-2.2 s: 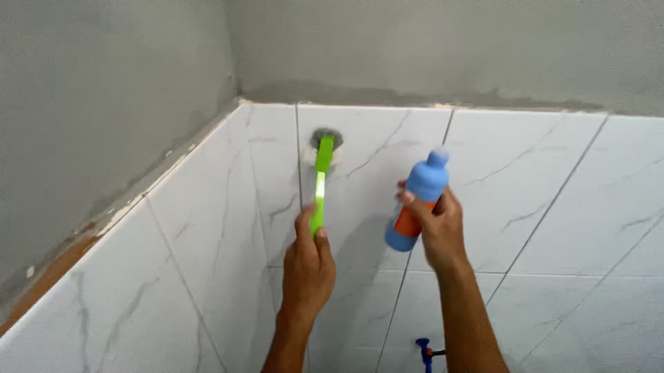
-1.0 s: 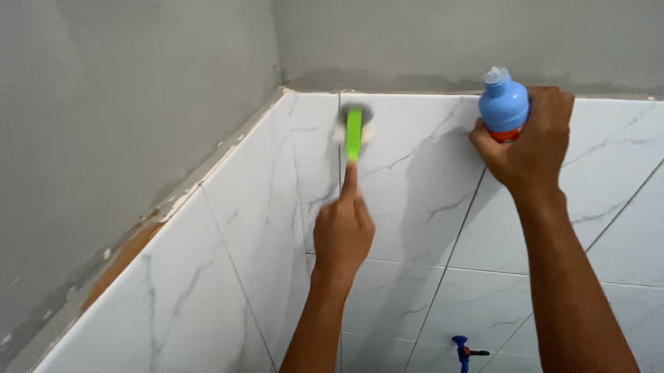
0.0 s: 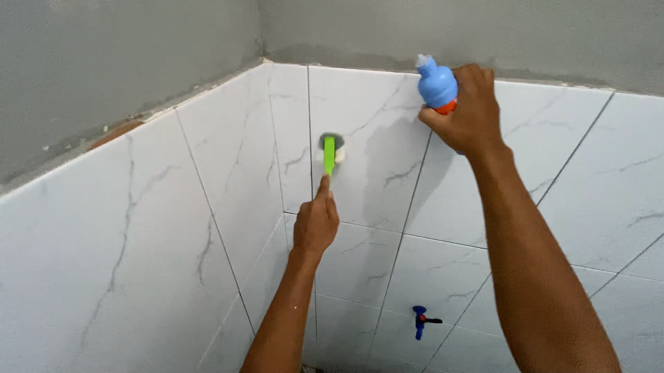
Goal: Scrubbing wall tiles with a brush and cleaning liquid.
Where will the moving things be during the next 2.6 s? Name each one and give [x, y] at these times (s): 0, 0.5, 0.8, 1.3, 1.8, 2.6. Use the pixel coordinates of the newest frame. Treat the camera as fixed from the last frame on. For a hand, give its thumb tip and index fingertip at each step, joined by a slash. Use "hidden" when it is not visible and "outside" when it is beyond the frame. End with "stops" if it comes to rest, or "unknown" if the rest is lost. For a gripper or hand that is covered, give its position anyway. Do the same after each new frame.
green scrub brush: [329, 171] [322, 133] [320, 181] [322, 192] [319, 165] [322, 148]
blue cleaner bottle with orange label: [440, 93] [438, 96] [442, 93] [442, 94] [435, 99] [344, 228]
left hand: [329, 197]/[326, 177] [324, 157]/[320, 137] [320, 205]/[318, 185] [324, 223]/[319, 200] [322, 192]/[317, 170] [325, 179]/[323, 155]
right hand: [423, 111]/[446, 85] [424, 114]/[445, 88] [426, 107]/[450, 87] [432, 108]/[450, 85] [424, 112]/[442, 83] [336, 214]/[337, 215]

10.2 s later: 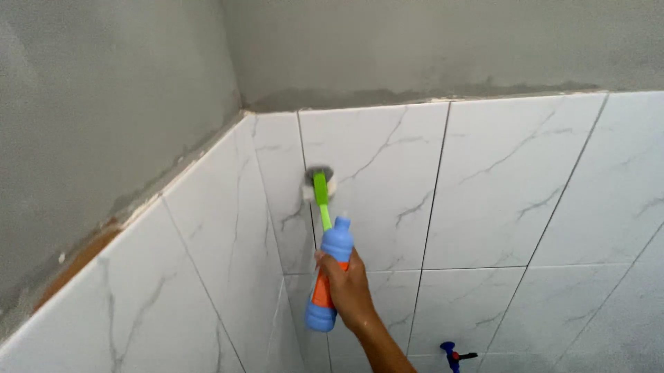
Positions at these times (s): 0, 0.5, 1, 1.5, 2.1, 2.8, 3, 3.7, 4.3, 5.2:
green scrub brush: [323, 205] [314, 197] [321, 206] [319, 171] [318, 179] [329, 223] [327, 205] [318, 169] [318, 166] [322, 202]
blue cleaner bottle with orange label: [329, 274] [322, 266] [332, 276] [373, 253] [456, 137] [452, 141] [448, 138] [446, 136] [440, 139] [444, 144]
right hand: [318, 256]/[323, 261] [311, 247]/[319, 251] [322, 255]/[324, 256] [359, 237]/[363, 242] [438, 150]/[465, 121] [438, 155]/[462, 129] [432, 152]/[459, 132] [430, 150]/[458, 131] [433, 154]/[458, 133] [437, 159]/[459, 134]

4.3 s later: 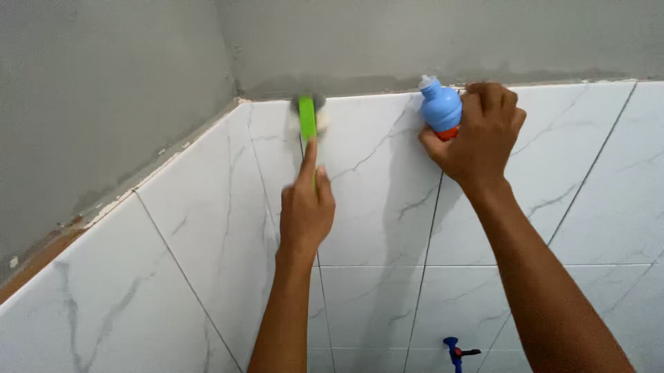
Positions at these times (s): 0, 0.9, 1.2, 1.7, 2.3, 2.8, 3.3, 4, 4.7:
green scrub brush: [309, 140] [314, 178] [311, 162] [317, 191] [314, 185] [319, 206] [344, 205] [359, 192] [372, 153]
left hand: [320, 177]/[311, 142] [323, 215]/[314, 179] [322, 199]/[311, 162] [332, 225]/[318, 189] [336, 221]/[314, 181] [337, 242]/[318, 203] [361, 242]/[338, 202] [385, 228]/[355, 189] [396, 197]/[369, 155]

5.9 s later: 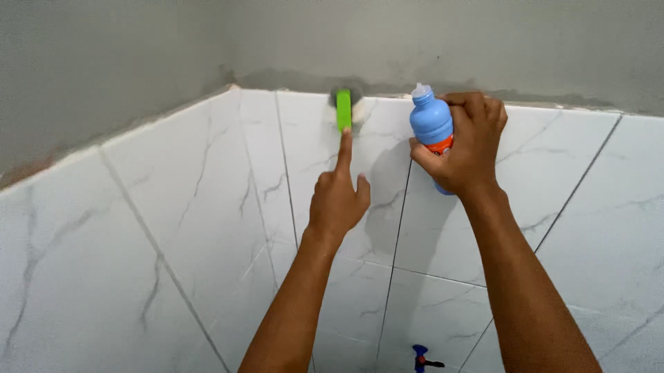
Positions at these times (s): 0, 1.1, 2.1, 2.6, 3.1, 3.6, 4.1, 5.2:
green scrub brush: [344, 131] [353, 181] [375, 169] [389, 133] [399, 123] [392, 139] [380, 182] [382, 196]
blue cleaner bottle with orange label: [434, 137] [435, 136] [482, 147] [482, 152] [479, 148] [485, 145] [491, 152] [491, 158]
left hand: [359, 183]/[344, 134] [357, 214]/[368, 221] [371, 195]/[374, 212] [384, 168]/[387, 187] [394, 154]/[398, 174] [384, 168]/[389, 188] [377, 206]/[380, 224] [379, 217]/[386, 238]
right hand: [410, 140]/[436, 118] [420, 152]/[445, 128] [459, 148]/[489, 135] [462, 158]/[487, 139] [459, 167]/[485, 141] [461, 151]/[491, 133] [468, 150]/[486, 142] [463, 157]/[482, 147]

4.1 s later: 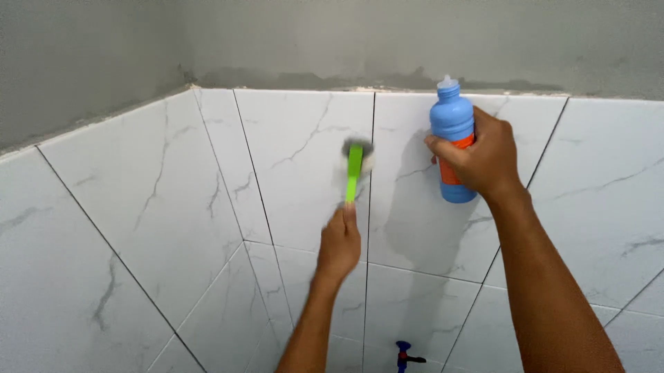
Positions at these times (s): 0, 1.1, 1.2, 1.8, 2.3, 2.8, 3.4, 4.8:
green scrub brush: [353, 178] [356, 193] [354, 176] [351, 182] [346, 186] [355, 186] [358, 205] [349, 134]
left hand: [349, 202]/[356, 220] [352, 212]/[362, 234] [352, 200]/[361, 220] [350, 206]/[360, 226] [343, 226]/[347, 199] [355, 226]/[355, 195] [358, 237]/[358, 207] [350, 178]/[351, 146]

